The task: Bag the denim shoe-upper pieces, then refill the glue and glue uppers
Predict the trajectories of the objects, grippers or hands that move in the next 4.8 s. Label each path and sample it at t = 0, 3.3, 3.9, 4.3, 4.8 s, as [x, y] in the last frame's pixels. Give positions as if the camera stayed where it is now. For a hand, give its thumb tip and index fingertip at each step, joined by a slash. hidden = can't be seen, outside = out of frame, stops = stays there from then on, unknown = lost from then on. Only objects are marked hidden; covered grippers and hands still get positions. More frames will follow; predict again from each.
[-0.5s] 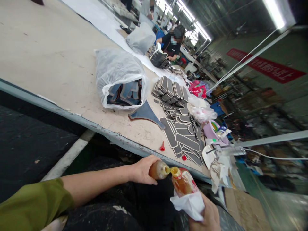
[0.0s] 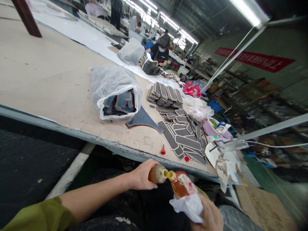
small amber glue squeeze bottle: [158, 174] [149, 137] stops
large red-labelled glue bottle wrapped in white plastic: [185, 192] [146, 167] [141, 165] stops
left hand: [155, 189]/[160, 168] [142, 176]/[143, 160] [138, 170]/[139, 159] stops
right hand: [195, 205]/[199, 196] [137, 189]/[150, 162] [173, 154]/[173, 156] [165, 149]/[166, 152] [187, 157]/[191, 156]

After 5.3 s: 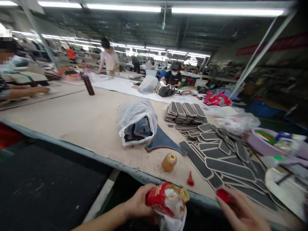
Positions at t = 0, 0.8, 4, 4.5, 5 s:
large red-labelled glue bottle wrapped in white plastic: [167, 201] [167, 219] hidden hidden [181, 193]
round red bottle cap: [223, 196] [213, 227] hidden hidden [242, 229]
left hand: [162, 216]/[161, 198] [157, 224]/[161, 205] unknown
right hand: [218, 208]/[218, 196] outside/[207, 220] unknown

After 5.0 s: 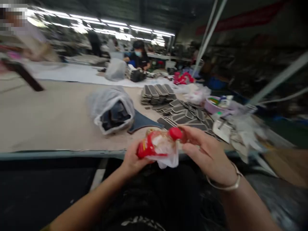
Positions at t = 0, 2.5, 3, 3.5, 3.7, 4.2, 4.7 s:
red pointed nozzle cap: hidden hidden [168, 144] [168, 144] [168, 144] [169, 144] [160, 130]

